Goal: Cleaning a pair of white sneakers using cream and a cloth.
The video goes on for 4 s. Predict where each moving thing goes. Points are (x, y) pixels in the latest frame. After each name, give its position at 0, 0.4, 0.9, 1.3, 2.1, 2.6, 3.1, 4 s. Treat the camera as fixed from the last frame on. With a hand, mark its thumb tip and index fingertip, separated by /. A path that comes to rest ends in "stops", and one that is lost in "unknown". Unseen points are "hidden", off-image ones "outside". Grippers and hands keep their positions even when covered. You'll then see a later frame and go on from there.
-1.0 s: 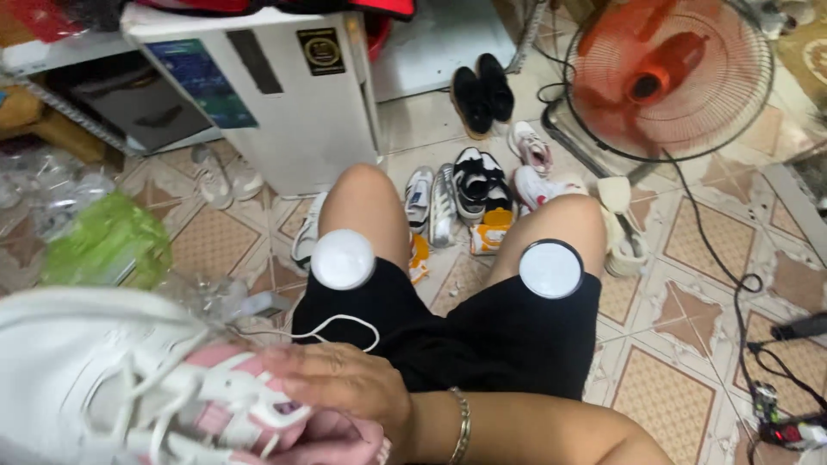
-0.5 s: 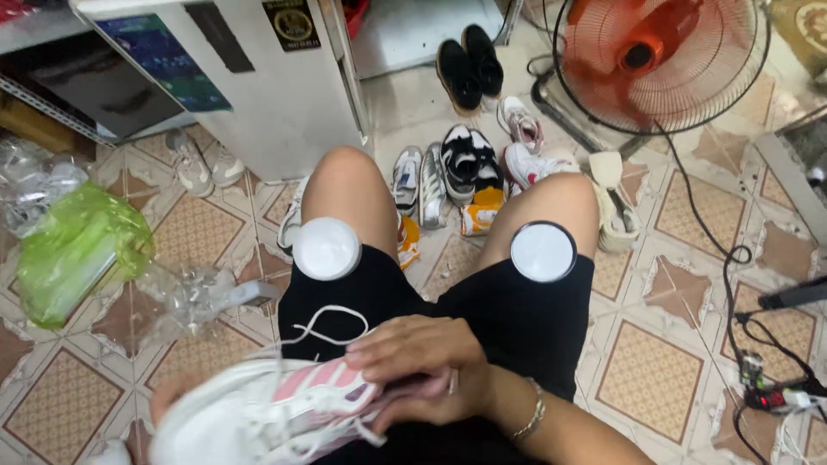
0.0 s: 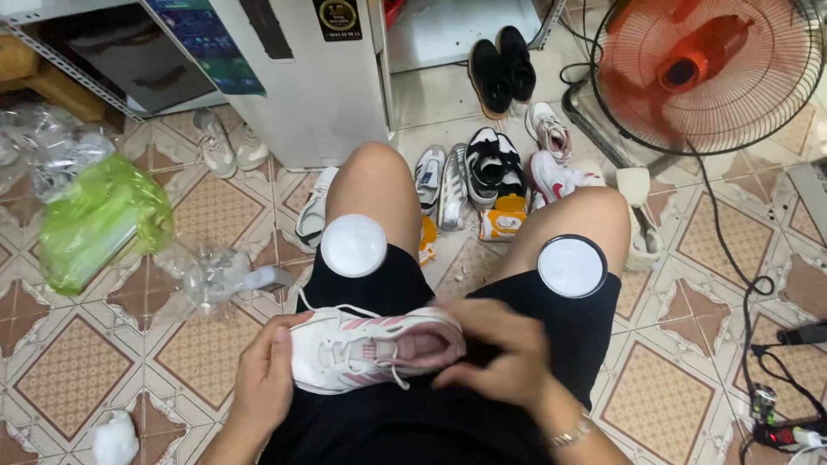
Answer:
white and pink sneaker: (372, 349) (362, 348) (362, 348) (362, 348) (362, 348) (362, 348) (362, 348) (337, 329)
white cream jar: (353, 245) (353, 245) (349, 244) (348, 266) (319, 283) (296, 297) (300, 322) hidden
black jar lid with white lining: (571, 266) (565, 258) (500, 249) (385, 263) (374, 390) (349, 282) (309, 329) (226, 371)
left hand: (284, 326)/(300, 317) (307, 266)/(271, 214) (366, 287)/(358, 219) (368, 305)/(363, 230) (401, 416)/(413, 339) (372, 299)/(275, 233) (378, 340)/(306, 264) (253, 370)/(208, 376)
right hand: (439, 369)/(447, 316) (534, 289)/(603, 233) (483, 280)/(538, 211) (402, 296)/(401, 209) (408, 388)/(365, 363) (375, 305)/(418, 225) (316, 370)/(297, 295) (408, 361)/(397, 322)

